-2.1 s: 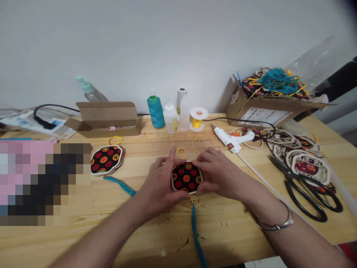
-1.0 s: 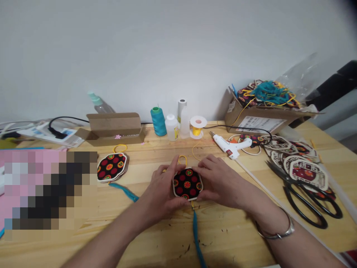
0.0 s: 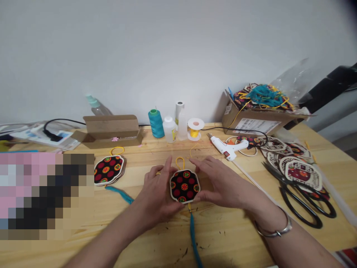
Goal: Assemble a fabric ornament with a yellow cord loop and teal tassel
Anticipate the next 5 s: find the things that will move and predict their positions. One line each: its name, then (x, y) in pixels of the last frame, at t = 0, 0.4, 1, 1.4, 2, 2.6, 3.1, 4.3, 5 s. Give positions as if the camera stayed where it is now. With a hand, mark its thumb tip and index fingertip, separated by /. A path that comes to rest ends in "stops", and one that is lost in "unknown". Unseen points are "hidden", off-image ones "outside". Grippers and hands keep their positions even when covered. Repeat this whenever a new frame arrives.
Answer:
fabric ornament with cream backing, yellow loop and teal tassel: (185, 187) (184, 179) (189, 178) (195, 190) (202, 227) (201, 222) (183, 170) (180, 176) (180, 179)
left hand: (182, 200)/(174, 154) (181, 193)/(167, 150) (171, 198)/(181, 160) (176, 214)/(191, 167) (163, 171)/(171, 165) (191, 209)/(192, 216) (167, 170)/(170, 169) (171, 178)/(165, 168) (175, 191)/(171, 154)
right hand: (195, 199)/(188, 161) (202, 165)/(193, 165) (200, 173)/(198, 154) (202, 182)/(201, 179) (202, 215)/(204, 209) (198, 209)/(199, 204) (211, 157)/(187, 158) (200, 166)/(199, 167) (203, 174)/(194, 164)

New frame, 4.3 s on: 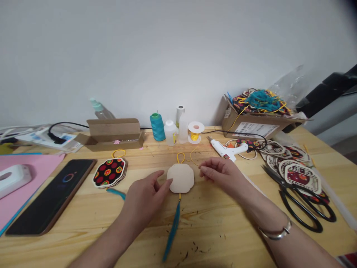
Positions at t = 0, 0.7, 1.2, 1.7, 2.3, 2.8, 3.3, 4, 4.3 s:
fabric ornament with cream backing, yellow loop and teal tassel: (181, 179) (181, 181) (183, 189) (178, 194) stops
black fabric piece with red and yellow circles: hidden hidden hidden hidden hidden (297, 147) outside (173, 182) (176, 184)
left hand: (172, 181)/(166, 171) (176, 194)/(171, 157) (176, 201)/(173, 158) (175, 202)/(170, 158) (175, 193)/(167, 158) (174, 189)/(167, 158) (174, 184)/(168, 158) (167, 173)/(171, 172) (170, 173)/(175, 173)
right hand: (201, 169)/(199, 170) (203, 177)/(194, 167) (203, 175)/(194, 167) (289, 170)/(291, 173) (299, 153)/(306, 153) (286, 148)/(290, 152) outside (182, 170)/(184, 170) (181, 174)/(181, 171)

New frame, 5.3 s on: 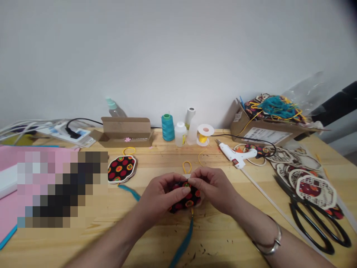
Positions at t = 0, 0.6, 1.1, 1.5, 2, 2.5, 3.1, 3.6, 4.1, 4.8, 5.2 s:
black fabric piece with red and yellow circles: (185, 196) (185, 205) (183, 208) (181, 207) (180, 201) (180, 203) (182, 202) (179, 202) (180, 199) (187, 201) (188, 203)
left hand: (191, 188)/(190, 184) (193, 189)/(195, 197) (193, 193)/(199, 191) (191, 187)/(197, 185) (187, 185)/(194, 185) (188, 185)/(194, 183) (191, 186)/(197, 183) (187, 183)/(193, 180) (189, 183)/(195, 184) (188, 183)/(195, 180) (191, 186)/(199, 183)
right hand: (189, 180)/(191, 186) (195, 179)/(197, 190) (192, 181)/(195, 188) (189, 185)/(196, 187) (200, 171)/(196, 176) (194, 185)/(190, 184) (197, 179)/(194, 183) (214, 158)/(212, 164) (206, 221)/(202, 229) (199, 173)/(195, 176) (193, 182)/(190, 184)

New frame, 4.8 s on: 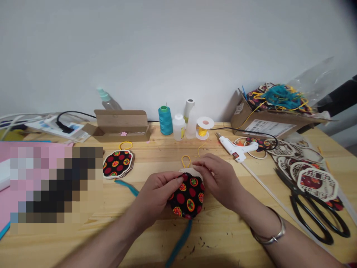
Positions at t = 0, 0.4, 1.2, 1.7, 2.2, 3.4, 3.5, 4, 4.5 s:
black fabric piece with red and yellow circles: (186, 195) (186, 198) (187, 199) (190, 190) (188, 196) (186, 198) (185, 195) (183, 181) (187, 187)
left hand: (186, 178)/(194, 174) (189, 181)/(198, 177) (188, 185)/(198, 181) (189, 178)/(194, 180) (188, 181)/(191, 184) (189, 182)/(195, 183) (186, 179)/(193, 179) (180, 173)/(179, 166) (188, 179)/(195, 178)
right hand: (197, 166)/(193, 169) (192, 176)/(189, 178) (204, 161)/(201, 166) (192, 174)/(190, 180) (190, 177)/(189, 175) (200, 167)/(198, 170) (210, 154)/(210, 158) (191, 176)/(190, 178) (199, 166)/(195, 166)

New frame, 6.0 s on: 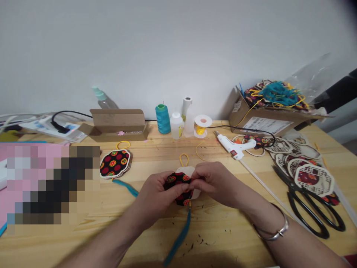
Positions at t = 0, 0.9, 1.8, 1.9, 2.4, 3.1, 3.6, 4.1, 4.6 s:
black fabric piece with red and yellow circles: (178, 188) (174, 184) (172, 179) (173, 180) (171, 180) (172, 184) (172, 184) (174, 185) (175, 185)
left hand: (191, 185)/(192, 183) (183, 174)/(182, 173) (181, 171)/(182, 169) (182, 172)/(182, 169) (179, 170)/(180, 168) (184, 178)/(182, 177) (184, 178)/(182, 177) (184, 178)/(183, 178) (185, 179)/(185, 178)
right hand: (192, 184)/(191, 188) (201, 164)/(198, 171) (186, 181)/(185, 183) (187, 182)/(187, 184) (186, 180)/(186, 178) (188, 184)/(187, 188) (187, 183)/(188, 188) (187, 186)/(188, 189) (190, 187)/(189, 192)

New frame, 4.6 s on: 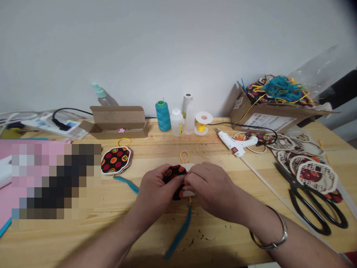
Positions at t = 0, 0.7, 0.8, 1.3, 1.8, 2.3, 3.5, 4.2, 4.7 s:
black fabric piece with red and yellow circles: (175, 181) (163, 171) (166, 173) (170, 179) (171, 180) (173, 179) (180, 190) (180, 192) (180, 193)
left hand: (185, 175)/(186, 175) (173, 162)/(171, 160) (176, 164)/(175, 163) (182, 171)/(181, 169) (183, 172)/(182, 171) (184, 173)/(182, 173) (185, 175)/(189, 173) stops
right hand: (190, 183)/(189, 189) (169, 241)/(188, 231) (178, 200)/(182, 198) (183, 188)/(181, 188) (182, 187)/(180, 186) (176, 220)/(180, 223) (188, 172)/(190, 181) (191, 173)/(187, 173) (192, 174)/(190, 177)

